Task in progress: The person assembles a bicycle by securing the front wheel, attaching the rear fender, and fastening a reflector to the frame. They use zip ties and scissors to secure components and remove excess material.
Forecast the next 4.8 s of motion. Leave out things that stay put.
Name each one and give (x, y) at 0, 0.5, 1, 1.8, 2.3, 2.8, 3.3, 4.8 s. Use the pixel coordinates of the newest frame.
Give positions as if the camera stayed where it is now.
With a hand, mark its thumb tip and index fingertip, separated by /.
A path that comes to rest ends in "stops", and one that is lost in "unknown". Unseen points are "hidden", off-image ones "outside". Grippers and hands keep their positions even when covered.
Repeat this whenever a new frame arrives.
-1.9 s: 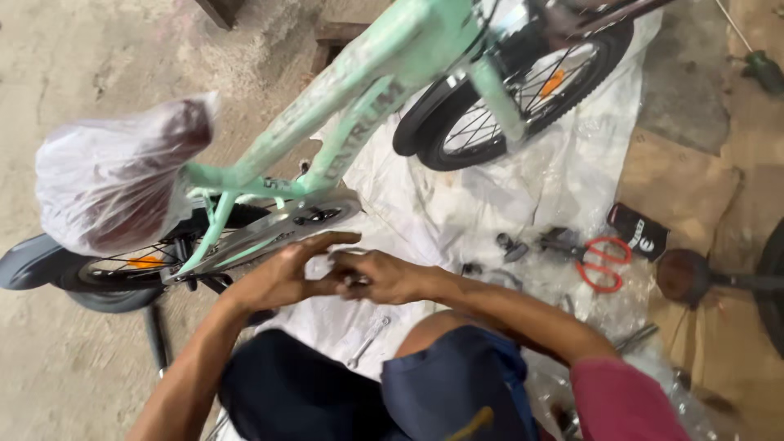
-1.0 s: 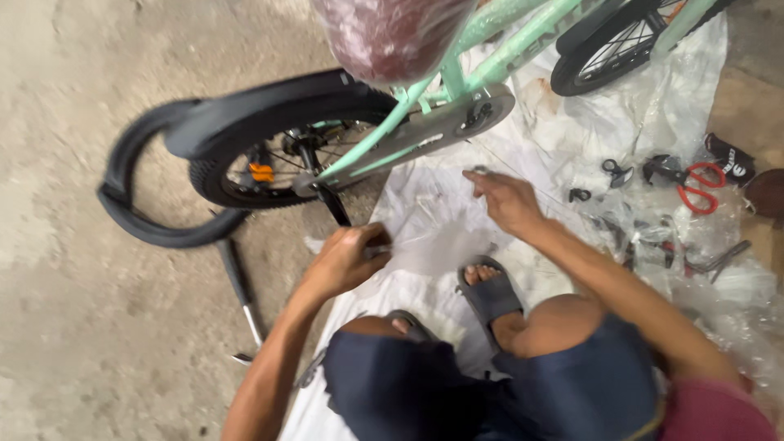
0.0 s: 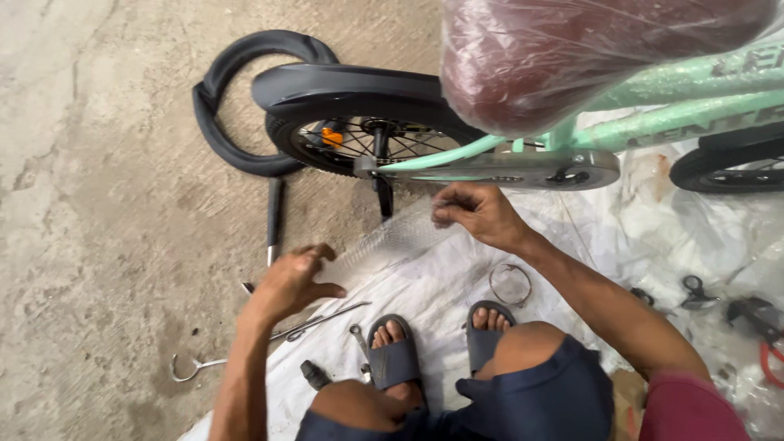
clear bubble wrap strip: (386, 243) (370, 159) (290, 208) (411, 200) (445, 183) (435, 181) (472, 176) (513, 167)
left hand: (349, 284)/(337, 247) (372, 176)/(368, 175) (205, 203)/(169, 203) (375, 187)/(372, 176) (463, 192)/(457, 154) (407, 179)/(407, 166) (426, 158)/(440, 145) (476, 162)/(479, 158)
right hand: (440, 213)/(436, 208) (419, 231)/(405, 191) (449, 237)/(440, 228) (426, 200)/(426, 210) (469, 186)/(475, 167) (469, 180)/(467, 175) (509, 173)/(520, 182) (555, 172)/(554, 167)

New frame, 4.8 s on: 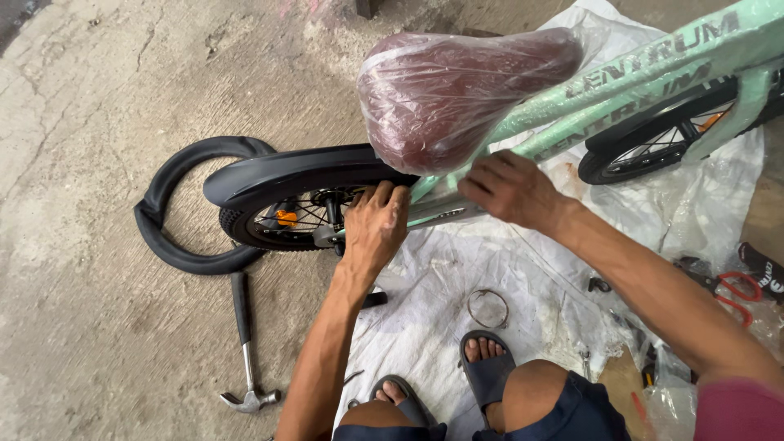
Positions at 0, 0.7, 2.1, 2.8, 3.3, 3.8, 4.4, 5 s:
clear bubble wrap strip: (431, 194) (409, 213) (411, 218) (399, 234) (383, 242) (392, 235) (385, 251) (375, 255)
left hand: (400, 199)/(402, 194) (432, 226)/(428, 222) (439, 243)/(438, 234) (451, 232)/(454, 213) (422, 223)/(423, 203) (444, 236)/(442, 218) (453, 221)/(455, 195) (437, 211)/(440, 212)
right hand: (465, 187)/(462, 184) (460, 171)/(452, 161) (472, 180)/(462, 174) (479, 208)/(464, 198) (454, 179)/(441, 168) (456, 181)/(445, 166) (493, 207)/(470, 196) (481, 193)/(476, 188)

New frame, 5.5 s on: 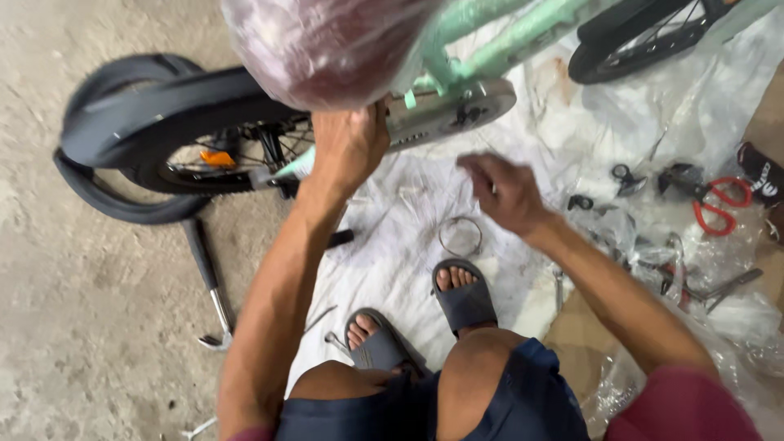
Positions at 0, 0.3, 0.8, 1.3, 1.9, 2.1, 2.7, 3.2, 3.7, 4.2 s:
clear bubble wrap strip: (304, 167) (301, 166) (303, 157) (300, 141) (298, 137) (296, 136) (294, 137) (293, 146) (289, 146) (284, 149)
thin roll of clear tape: (459, 235) (461, 234) (456, 210) (428, 122) (404, 127) (402, 134) (402, 130) (426, 138) (388, 115) (386, 112)
left hand: (373, 104)/(377, 96) (384, 96)/(383, 90) (388, 106)/(387, 88) (407, 123)/(405, 73) (407, 98)/(406, 88) (405, 98)/(405, 83) (401, 102)/(405, 82) (384, 106)/(382, 90) (381, 107)/(377, 93) (354, 107)/(358, 96)
right hand: (471, 169)/(466, 163) (472, 252)/(465, 241) (470, 216)/(473, 180) (453, 144)/(468, 92) (447, 123)/(450, 74) (417, 143)/(421, 77) (423, 126)/(422, 116) (468, 100)/(462, 93) (401, 97)/(397, 90) (382, 95)/(380, 80)

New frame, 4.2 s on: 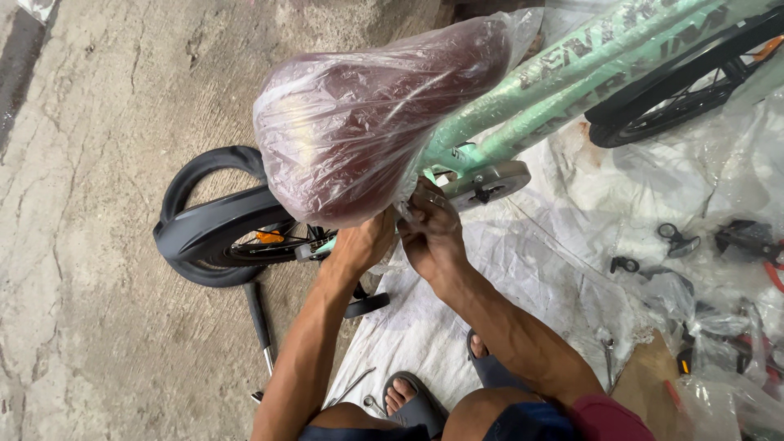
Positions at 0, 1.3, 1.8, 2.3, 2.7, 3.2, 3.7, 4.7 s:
clear bubble wrap strip: (328, 246) (357, 241) (351, 242) (348, 240) (347, 241) (346, 242) (347, 243) (354, 243)
thin roll of clear tape: (414, 216) (435, 198) (439, 209) hidden hidden hidden hidden (524, 243)
left hand: (389, 205)/(392, 197) (413, 188)/(403, 184) (410, 188)/(409, 187) (405, 190)/(409, 180) (417, 194)/(411, 180) (420, 186)/(411, 170) (421, 185)/(407, 167) (427, 185)/(422, 174)
right hand: (413, 196)/(411, 182) (426, 194)/(438, 183) (437, 200)/(448, 171) (426, 182)/(444, 165) (430, 185)/(431, 176) (433, 178)/(436, 177) (434, 172)/(436, 175) (518, 239)/(514, 241)

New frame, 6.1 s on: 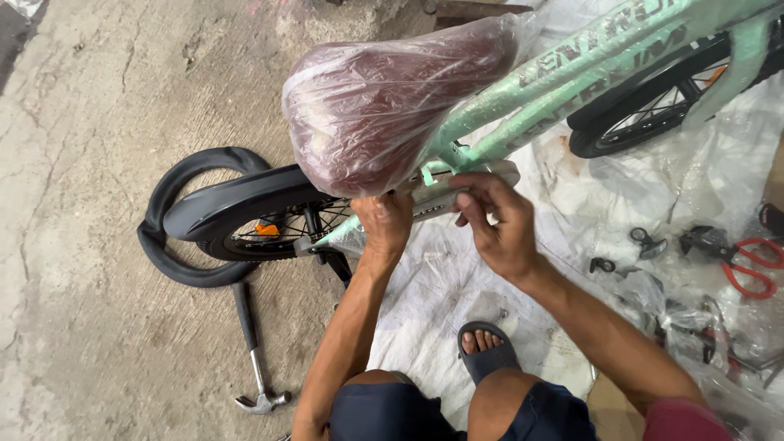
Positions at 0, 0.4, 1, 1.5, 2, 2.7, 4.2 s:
clear bubble wrap strip: (349, 234) (333, 239) (324, 240) (319, 239) (319, 240) (328, 236) (359, 228)
thin roll of clear tape: (472, 202) (411, 206) hidden hidden hidden (435, 204) (443, 219)
left hand: (410, 176)/(401, 174) (383, 182)/(387, 180) (384, 179)/(384, 169) (371, 182)/(372, 174) (375, 180)/(375, 163) (383, 193)/(381, 178) (432, 195)/(424, 193)
right hand: (457, 200)/(454, 180) (411, 185)/(405, 170) (394, 180)/(394, 167) (392, 177)/(390, 173) (399, 171)/(393, 163) (422, 201)/(428, 193) (449, 213)/(443, 204)

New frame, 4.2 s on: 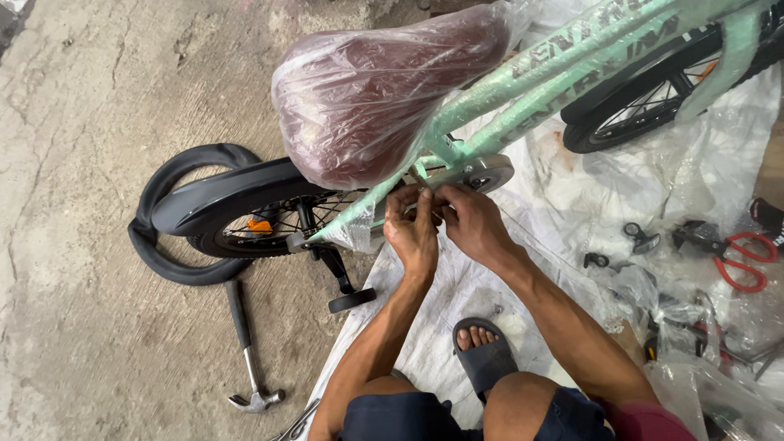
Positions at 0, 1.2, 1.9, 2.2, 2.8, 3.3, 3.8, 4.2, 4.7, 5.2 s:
clear bubble wrap strip: (355, 223) (343, 227) (357, 228) (357, 228) (361, 233) (382, 221) (386, 215) (374, 222) (372, 230) (331, 228)
thin roll of clear tape: (439, 213) (447, 204) (495, 261) hidden hidden hidden hidden (559, 278) stops
left hand: (428, 190)/(420, 188) (400, 188)/(396, 167) (474, 234)/(475, 223) (489, 211)/(485, 185) (422, 199)/(403, 161) (447, 168)/(430, 140) (394, 226)/(387, 218) (389, 251)/(384, 242) (346, 245)/(341, 240) (335, 241)/(337, 222)
right hand: (445, 208)/(439, 199) (445, 200)/(443, 196) (493, 268)/(481, 259) (460, 193)/(444, 170) (447, 165)/(454, 152) (458, 188)/(466, 184) (518, 279)/(510, 242) (395, 214)/(405, 225) (383, 223)/(382, 219) (349, 250)/(352, 239)

